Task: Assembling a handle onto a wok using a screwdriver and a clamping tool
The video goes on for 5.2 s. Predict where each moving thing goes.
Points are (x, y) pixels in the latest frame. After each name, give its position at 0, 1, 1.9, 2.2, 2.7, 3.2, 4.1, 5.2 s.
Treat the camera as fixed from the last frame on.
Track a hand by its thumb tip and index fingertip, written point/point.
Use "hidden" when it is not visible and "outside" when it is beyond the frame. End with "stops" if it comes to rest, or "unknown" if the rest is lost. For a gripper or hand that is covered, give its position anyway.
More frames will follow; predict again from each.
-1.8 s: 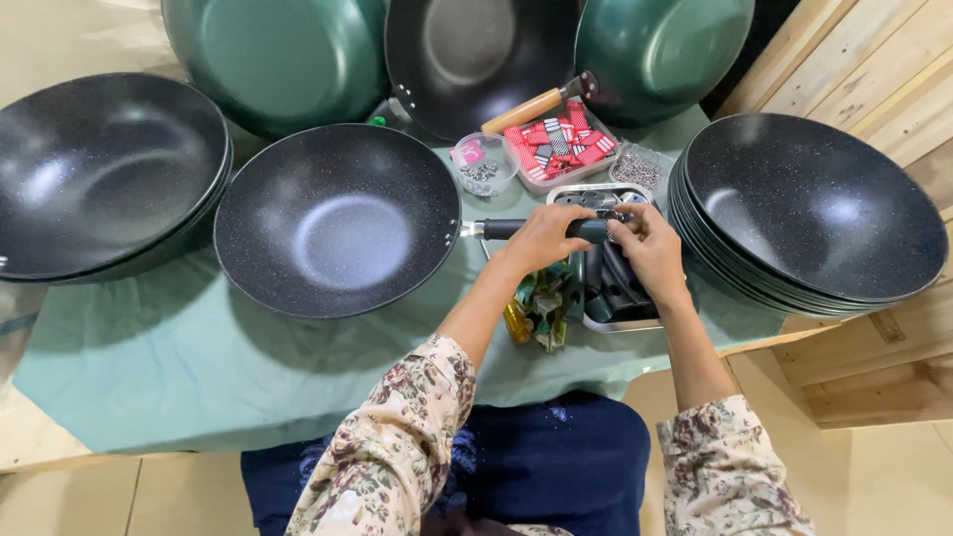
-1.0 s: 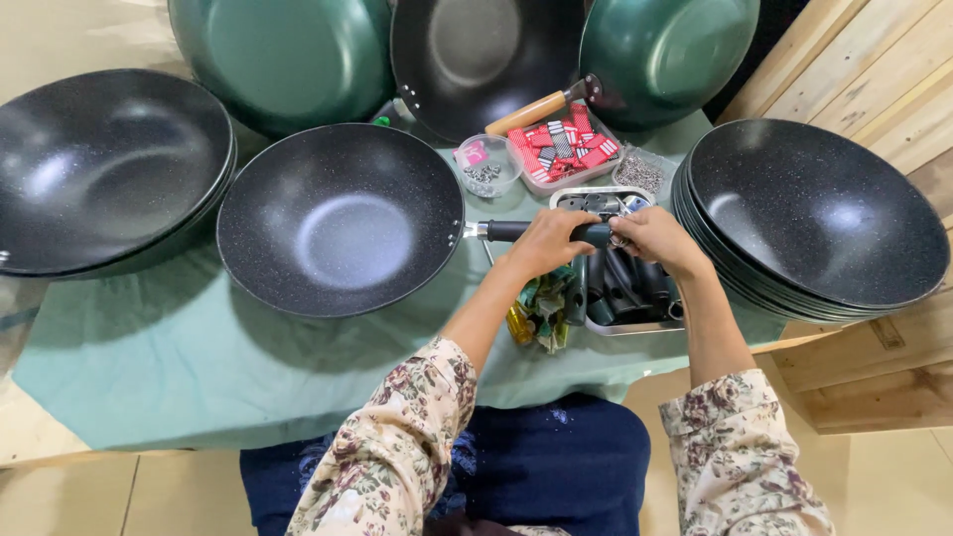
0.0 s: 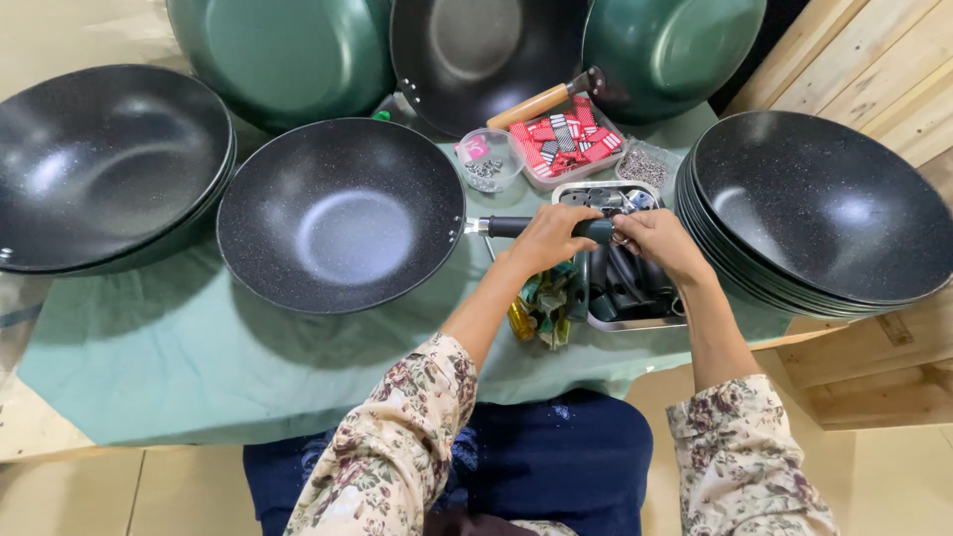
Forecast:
left hand: (596, 245)/(600, 213) (597, 244)/(601, 213) (596, 244)/(601, 213) (597, 243)/(600, 212) (596, 244)/(601, 214) (591, 253)/(595, 210) (590, 248)/(594, 215) (559, 167)/(569, 165)
right hand: (616, 220)/(621, 242) (615, 219)/(622, 241) (616, 233)/(607, 227) (618, 227)/(620, 243) (620, 227)/(617, 242) (618, 232)/(612, 228) (617, 230)/(609, 236) (587, 156)/(584, 149)

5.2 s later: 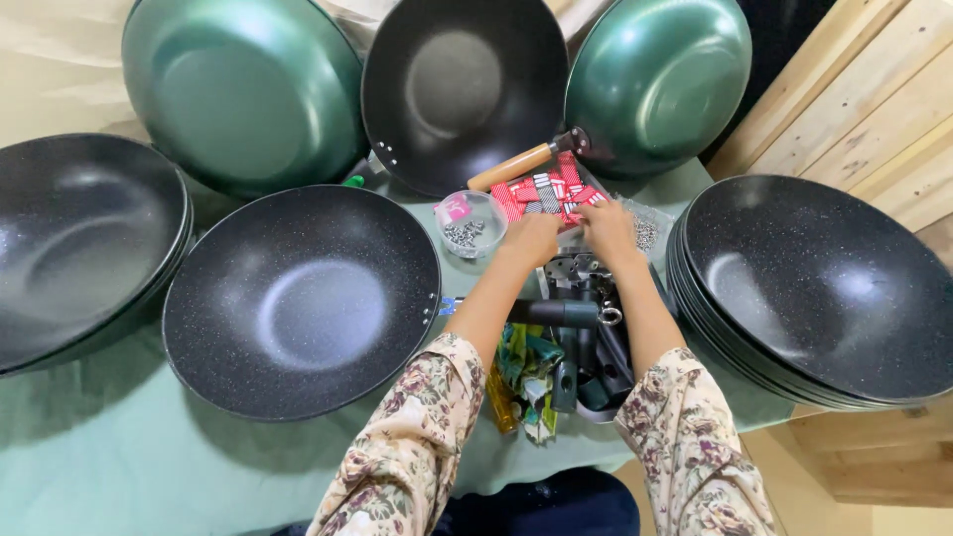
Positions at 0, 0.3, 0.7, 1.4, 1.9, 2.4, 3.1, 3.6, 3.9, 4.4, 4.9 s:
red striped tag: hidden hidden (562, 224) (567, 208) (557, 211) (566, 211) (472, 375) (454, 447) (462, 464) (468, 473) (468, 470)
small metal tag fastener: hidden hidden hidden hidden hidden hidden (542, 347) (499, 413) (500, 415) (484, 434) (487, 436)
left hand: (550, 236)/(561, 232) (547, 242)/(553, 239) (546, 244)/(555, 242) (563, 222)/(559, 207) (560, 220)/(557, 227) (566, 221)/(573, 230) (467, 351)/(496, 330) (454, 430)/(460, 392) (465, 449)/(466, 409) (478, 449)/(484, 421) (477, 448)/(485, 418)
right hand: (579, 220)/(575, 213) (577, 217)/(564, 217) (570, 221)/(569, 215) (571, 200)/(565, 194) (630, 235)/(628, 235) (649, 221)/(646, 222) (568, 333)/(563, 329) (511, 411)/(505, 407) (508, 419)/(504, 415) (488, 437)/(489, 433) (486, 446)/(486, 440)

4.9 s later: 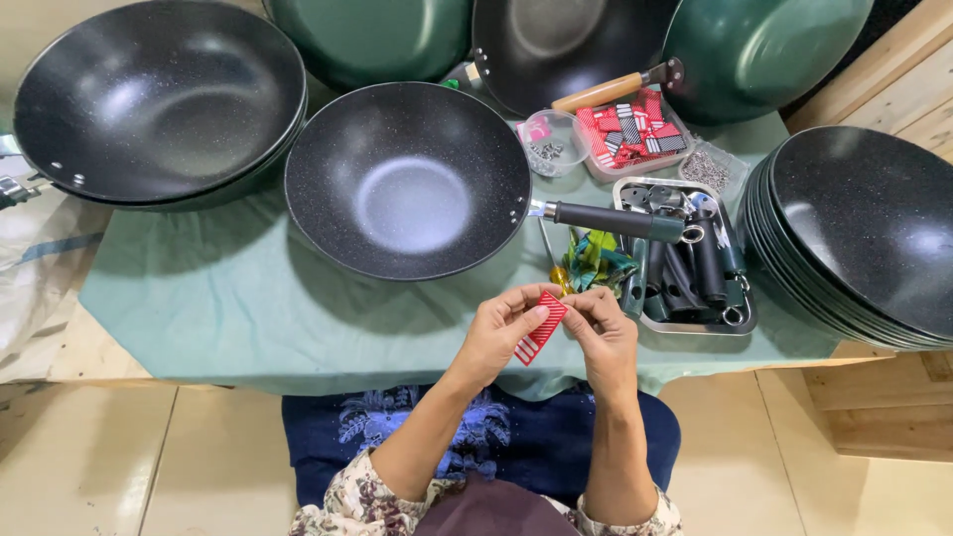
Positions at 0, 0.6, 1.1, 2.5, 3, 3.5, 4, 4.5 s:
metal eye bolt: (692, 234) (692, 234) (692, 234) (689, 256) (691, 297) stops
red striped tag: (539, 328) (541, 334) (540, 329) (601, 288) (580, 306) (591, 307) (593, 312) (589, 333)
small metal tag fastener: (560, 301) (558, 294) (560, 290) (643, 285) (620, 300) (603, 296) (601, 302) (605, 307)
left hand: (549, 310)/(556, 290) (548, 311)/(567, 287) (547, 304)/(565, 290) (479, 264)/(487, 254) (553, 295)/(555, 271) (593, 311)/(598, 297) (592, 315)/(597, 303) (600, 307)/(606, 299)
right hand: (559, 307)/(558, 305) (569, 297)/(567, 294) (563, 293)/(572, 286) (644, 286)/(647, 285) (620, 304)/(621, 299) (607, 300)/(613, 294) (604, 301)/(614, 303) (607, 308)/(614, 307)

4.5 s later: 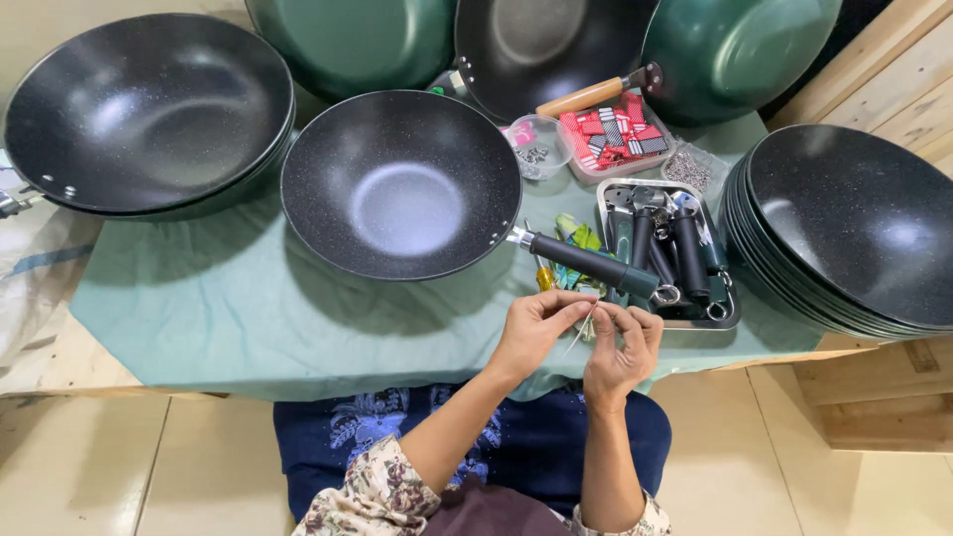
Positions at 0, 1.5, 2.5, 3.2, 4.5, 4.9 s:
red striped tag: (581, 331) (637, 338) hidden hidden (653, 295) (655, 299)
small metal tag fastener: (596, 304) hidden (667, 279) (673, 274) (663, 277) (666, 281)
left hand: (590, 305)/(597, 296) (637, 333)/(632, 332) (633, 306)/(629, 303) (645, 294)/(639, 289) (654, 284)/(647, 283) (652, 282)/(647, 281)
right hand: (598, 305)/(604, 304) (688, 304)/(720, 290) (673, 278)/(711, 265) (681, 274)/(719, 255) (670, 275)/(676, 273) (672, 279)/(688, 268)

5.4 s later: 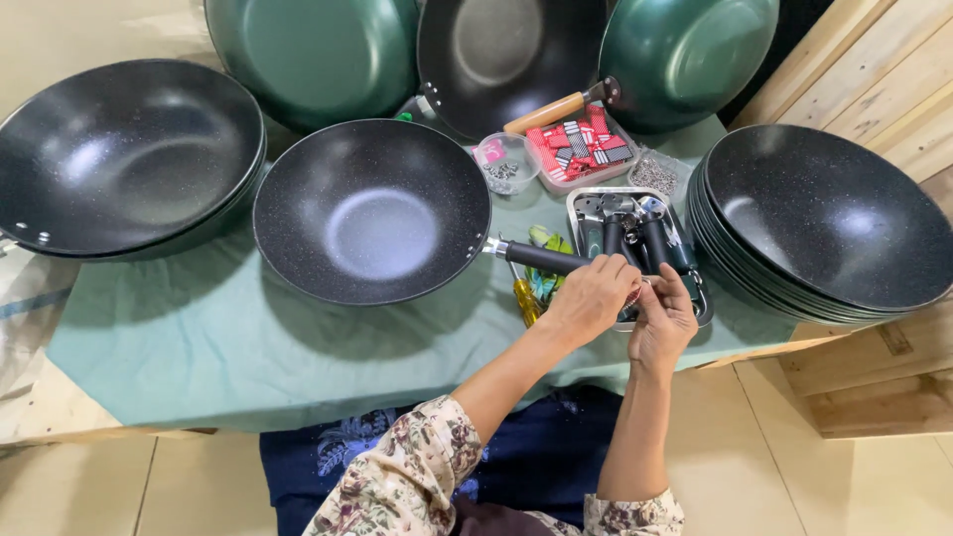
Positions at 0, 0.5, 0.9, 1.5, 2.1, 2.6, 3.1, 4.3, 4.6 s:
small metal tag fastener: (642, 284) (643, 284) (643, 283) (643, 288) (641, 272) hidden hidden (647, 269) (656, 267)
left hand: (637, 283)/(626, 281) (640, 283)/(630, 284) (640, 282)/(627, 282) (638, 281)/(631, 280) (637, 266)/(636, 263) (646, 270)/(642, 269) (643, 273)/(637, 273) (635, 268)/(631, 270) (648, 264)/(648, 263)
right hand: (642, 283)/(666, 267) (642, 287)/(658, 265) (640, 284)/(645, 279) (649, 293)/(649, 287) (646, 272)/(658, 258) (647, 279)/(649, 275) (644, 282)/(644, 275) (659, 262)/(656, 254) (664, 269)/(662, 254)

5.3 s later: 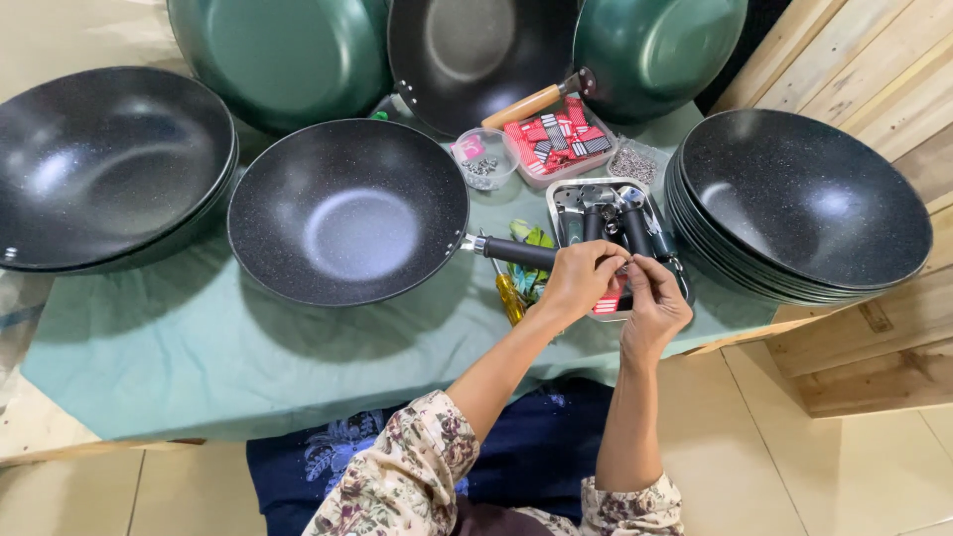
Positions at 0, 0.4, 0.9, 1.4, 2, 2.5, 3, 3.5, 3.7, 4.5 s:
left hand: (621, 260)/(628, 258) (609, 264)/(623, 240) (609, 269)/(620, 237) (608, 269)/(619, 236) (613, 269)/(621, 236) (611, 267)/(616, 228) (613, 269)/(614, 226) (609, 265)/(603, 225) stops

